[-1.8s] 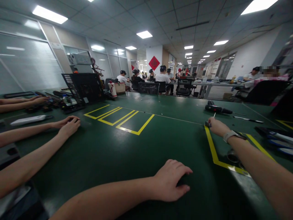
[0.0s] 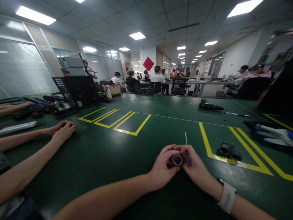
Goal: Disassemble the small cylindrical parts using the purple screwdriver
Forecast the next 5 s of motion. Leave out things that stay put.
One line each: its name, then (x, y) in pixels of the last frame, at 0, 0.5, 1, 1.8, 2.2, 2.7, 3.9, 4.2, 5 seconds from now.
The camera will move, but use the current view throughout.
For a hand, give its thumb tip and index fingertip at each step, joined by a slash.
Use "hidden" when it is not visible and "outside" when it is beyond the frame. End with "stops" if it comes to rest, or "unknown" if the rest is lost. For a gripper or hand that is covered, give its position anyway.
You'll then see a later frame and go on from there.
purple screwdriver: (188, 156) (212, 162) (201, 186) (204, 184) (208, 178) (200, 191) (205, 184) (202, 186) (205, 179)
small metal cylindrical part: (177, 160) (170, 159) (169, 164) (170, 164) (170, 164) (171, 167) (173, 168) stops
left hand: (179, 169)/(182, 155) (179, 166)/(175, 156) (179, 166)/(174, 166) (179, 167)/(174, 167) (179, 167)/(174, 167) (178, 170)/(176, 169) stops
right hand: (182, 162)/(181, 155) (199, 157)/(191, 149) (184, 175)/(184, 185) (185, 170)/(187, 184) (188, 168)/(191, 180) (186, 177)/(188, 190) (187, 172)/(190, 186) (186, 175)/(188, 188) (187, 169)/(191, 183)

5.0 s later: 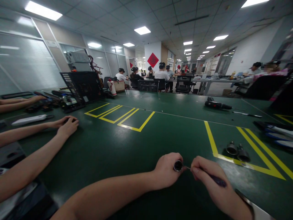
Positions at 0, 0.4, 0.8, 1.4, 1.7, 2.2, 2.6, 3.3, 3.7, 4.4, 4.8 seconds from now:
purple screwdriver: (212, 178) (215, 172) (212, 175) (213, 177) (211, 180) (213, 185) (199, 197) (204, 196) (203, 197) (200, 192) (192, 176)
small metal cylindrical part: (178, 166) (178, 164) (178, 165) (177, 164) (177, 163) (176, 161) (174, 160) (173, 159) (173, 161) (176, 158) (179, 163)
left hand: (185, 169)/(182, 166) (185, 169)/(181, 166) (183, 168)/(182, 166) (182, 168)/(181, 165) (184, 166)/(181, 165) (183, 164)/(180, 163) (182, 163)/(178, 163) (182, 163)/(177, 162) (183, 165)/(178, 164) (183, 168)/(181, 155) (183, 177)/(189, 153)
right hand: (194, 167)/(197, 181) (196, 164)/(198, 177) (193, 165)/(197, 180) (195, 166)/(197, 181) (193, 169)/(197, 183) (195, 171)/(197, 184) (191, 184)/(185, 190) (193, 181)/(188, 189) (192, 181)/(186, 189) (190, 178)/(179, 175) (184, 170)/(178, 170)

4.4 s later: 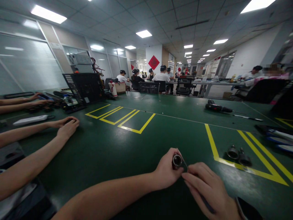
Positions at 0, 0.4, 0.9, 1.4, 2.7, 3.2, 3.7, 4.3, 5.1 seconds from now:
purple screwdriver: (201, 197) (193, 180) (214, 141) (226, 143) (262, 162) (223, 163) (181, 163) (205, 165) (199, 182)
small metal cylindrical part: (177, 161) (180, 167) (210, 138) hidden (220, 141) stops
small metal cylindrical part: (244, 158) (244, 158) (244, 158) hidden (252, 161) (221, 160) (176, 159) (189, 172) (182, 159)
left hand: (184, 171)/(182, 159) (184, 180)/(190, 156) (183, 175)/(183, 149) (182, 175)/(185, 152) (183, 175)/(188, 156) (184, 176)/(189, 157) (171, 155)/(171, 147) (187, 175)/(192, 166) (184, 181)/(188, 170)
right hand: (191, 182)/(180, 179) (185, 174)/(178, 173) (210, 143)/(207, 141) (222, 146)/(221, 144) (251, 162)/(257, 167) unknown

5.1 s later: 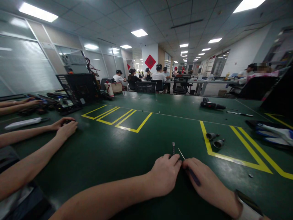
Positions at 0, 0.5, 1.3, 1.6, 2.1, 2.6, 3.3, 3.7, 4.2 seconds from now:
purple screwdriver: (192, 174) (201, 164) (246, 181) (240, 177) (188, 179) (210, 160) (206, 159) (201, 173) (195, 179)
small metal cylindrical part: (174, 153) (172, 152) (169, 147) (170, 148) (170, 148) (172, 150) (173, 151) (173, 152) (173, 154)
left hand: (178, 174)/(183, 165) (175, 162)/(179, 160) (167, 147)/(169, 142) (168, 147)/(170, 142) (169, 146)/(170, 141) (170, 149)/(173, 142) (172, 152)/(173, 143) (174, 155)/(175, 146) (175, 156)/(175, 150)
right hand: (190, 172)/(183, 172) (200, 165)/(191, 162) (235, 181)/(236, 176) (231, 179)/(229, 171) (185, 178)/(180, 174) (197, 156)/(195, 163) (197, 153)/(194, 160) (191, 169)/(185, 163) (188, 176)/(180, 165)

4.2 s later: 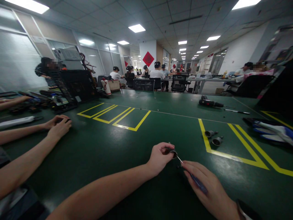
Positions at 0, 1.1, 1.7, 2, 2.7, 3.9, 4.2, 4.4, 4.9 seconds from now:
purple screwdriver: (195, 179) (208, 166) (207, 166) (209, 163) (193, 179) (205, 173) (206, 172) (203, 169) (198, 177)
right hand: (188, 176)/(179, 165) (196, 162)/(194, 171) (194, 161)/(193, 170) (197, 158)/(191, 161) (185, 175)/(176, 164) (192, 168)/(188, 173) (193, 166)/(193, 177) (192, 165)/(188, 170) (188, 173)/(181, 162)

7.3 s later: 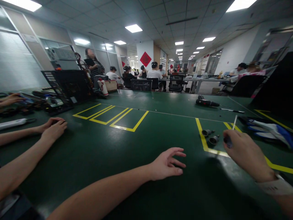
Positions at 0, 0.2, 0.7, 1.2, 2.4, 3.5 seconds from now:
purple screwdriver: (230, 137) (235, 141) (233, 139) (214, 147) (211, 157) (215, 163)
small metal cylindrical part: (214, 140) (214, 140) (214, 140) (210, 149) (186, 168) (176, 151)
small metal cylindrical part: (227, 140) (233, 147) stops
left hand: (182, 175)/(185, 150) (182, 175)/(186, 152) (182, 176)/(187, 155) (183, 175)/(186, 156) (181, 176)/(192, 169) (175, 154)/(175, 144)
right hand: (224, 143)/(220, 139) (233, 146)/(227, 143) (224, 146)/(224, 141) (210, 152)/(208, 148) (201, 152)/(195, 149) (200, 158)/(196, 164)

